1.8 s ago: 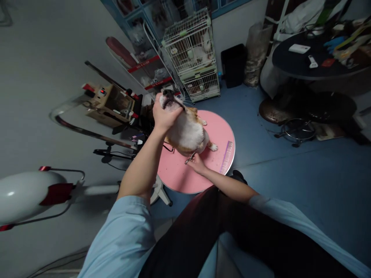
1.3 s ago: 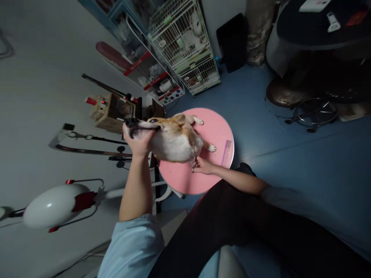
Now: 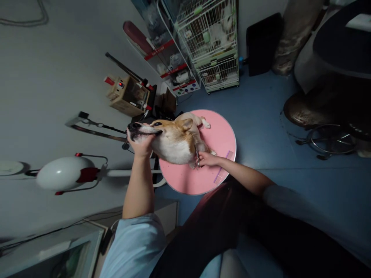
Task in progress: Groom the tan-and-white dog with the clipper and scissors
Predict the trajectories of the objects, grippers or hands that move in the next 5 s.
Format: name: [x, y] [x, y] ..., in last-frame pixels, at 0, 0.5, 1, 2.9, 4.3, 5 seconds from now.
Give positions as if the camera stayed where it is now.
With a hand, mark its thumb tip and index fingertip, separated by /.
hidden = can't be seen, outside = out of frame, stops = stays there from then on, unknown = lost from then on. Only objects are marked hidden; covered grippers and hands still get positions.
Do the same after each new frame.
tan-and-white dog: [176, 141] [175, 141] [176, 142] hidden [172, 153] [172, 153]
metal grooming scissors: [197, 156] [201, 152] [203, 152] [187, 165] [196, 171] [196, 172]
left hand: [156, 132]/[140, 127] [150, 139]/[137, 132] [148, 141]/[136, 135] unknown
right hand: [196, 168]/[196, 160] [201, 162]/[198, 157] [202, 163]/[198, 157] [190, 177]/[189, 169] [194, 178]/[192, 171] [194, 178]/[193, 172]

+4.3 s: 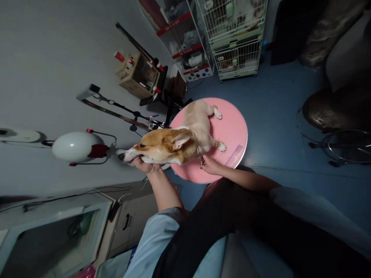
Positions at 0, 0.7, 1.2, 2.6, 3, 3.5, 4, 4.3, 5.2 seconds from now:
tan-and-white dog: [180, 139] [180, 139] [179, 138] [180, 137] [180, 138] [180, 137] [180, 137] [180, 137] [179, 132]
left hand: [136, 154]/[137, 146] [137, 152]/[137, 146] [135, 153]/[139, 145] [135, 152]/[140, 144] [137, 152]/[140, 144] [135, 151]/[139, 144] [136, 151]/[140, 143] [136, 151]/[140, 142] [144, 138]/[140, 129]
right hand: [199, 166]/[197, 159] [199, 166]/[199, 160] [198, 167]/[198, 161] [200, 165]/[199, 159] [201, 164]/[200, 160] [197, 165]/[198, 159] [199, 164]/[199, 159] [199, 164]/[200, 158] [204, 159]/[203, 152]

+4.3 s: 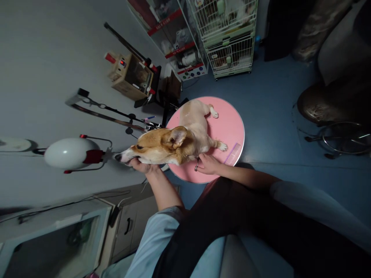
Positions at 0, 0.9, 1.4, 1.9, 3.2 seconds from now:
tan-and-white dog: [177, 139] [176, 134] [183, 127] stops
metal grooming scissors: [197, 163] [202, 153] [203, 145] [207, 137] [204, 154]
left hand: [133, 156]/[137, 147] [141, 142]/[136, 134] [154, 132]/[132, 123] [153, 136]/[128, 128] [177, 99]/[163, 81]
right hand: [199, 165]/[199, 159] [203, 159]/[201, 153] [204, 154]/[202, 148] [212, 148]/[206, 145] [198, 164]/[202, 154]

